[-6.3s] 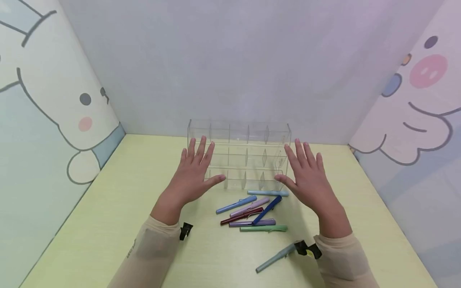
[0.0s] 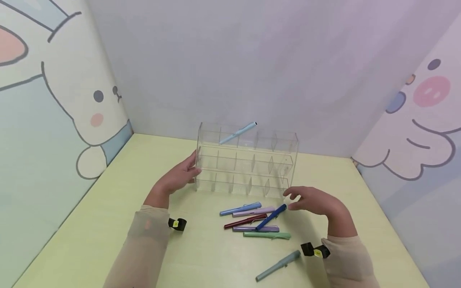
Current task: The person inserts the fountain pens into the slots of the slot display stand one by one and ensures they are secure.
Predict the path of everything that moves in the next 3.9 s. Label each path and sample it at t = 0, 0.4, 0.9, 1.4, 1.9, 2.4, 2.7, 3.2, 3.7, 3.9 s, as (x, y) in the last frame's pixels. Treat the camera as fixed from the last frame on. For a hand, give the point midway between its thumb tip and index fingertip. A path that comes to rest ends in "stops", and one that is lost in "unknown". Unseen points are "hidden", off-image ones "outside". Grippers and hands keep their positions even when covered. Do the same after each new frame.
dark blue fountain pen: (272, 217) (272, 218) (272, 215) (277, 211) (282, 205) (289, 195) (292, 184) (300, 166) (291, 129) (282, 121)

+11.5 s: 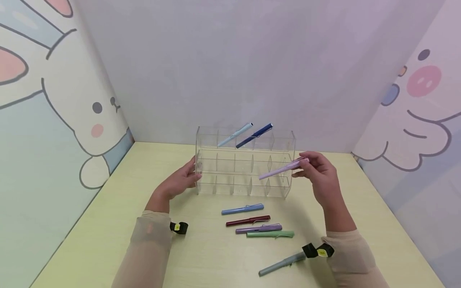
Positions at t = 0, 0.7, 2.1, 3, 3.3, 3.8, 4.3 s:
light lilac fountain pen: (284, 169) (291, 162) (277, 134) (273, 136) stops
right hand: (302, 160) (312, 150) (297, 123) (292, 126) (293, 125) (320, 124) (327, 145)

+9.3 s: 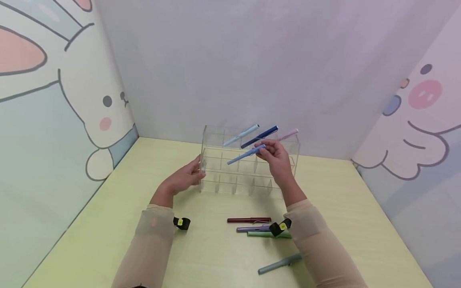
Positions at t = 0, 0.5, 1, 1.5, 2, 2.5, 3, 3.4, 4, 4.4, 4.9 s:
dark red fountain pen: (249, 220) (249, 220) (249, 220) (249, 220) (249, 220) (249, 220) (250, 220) (250, 222) (250, 210) (257, 200) (261, 199)
right hand: (262, 146) (255, 150) (253, 151) (277, 147) (277, 192) (264, 224) (263, 226) (265, 227) (262, 211) (262, 194) (262, 192)

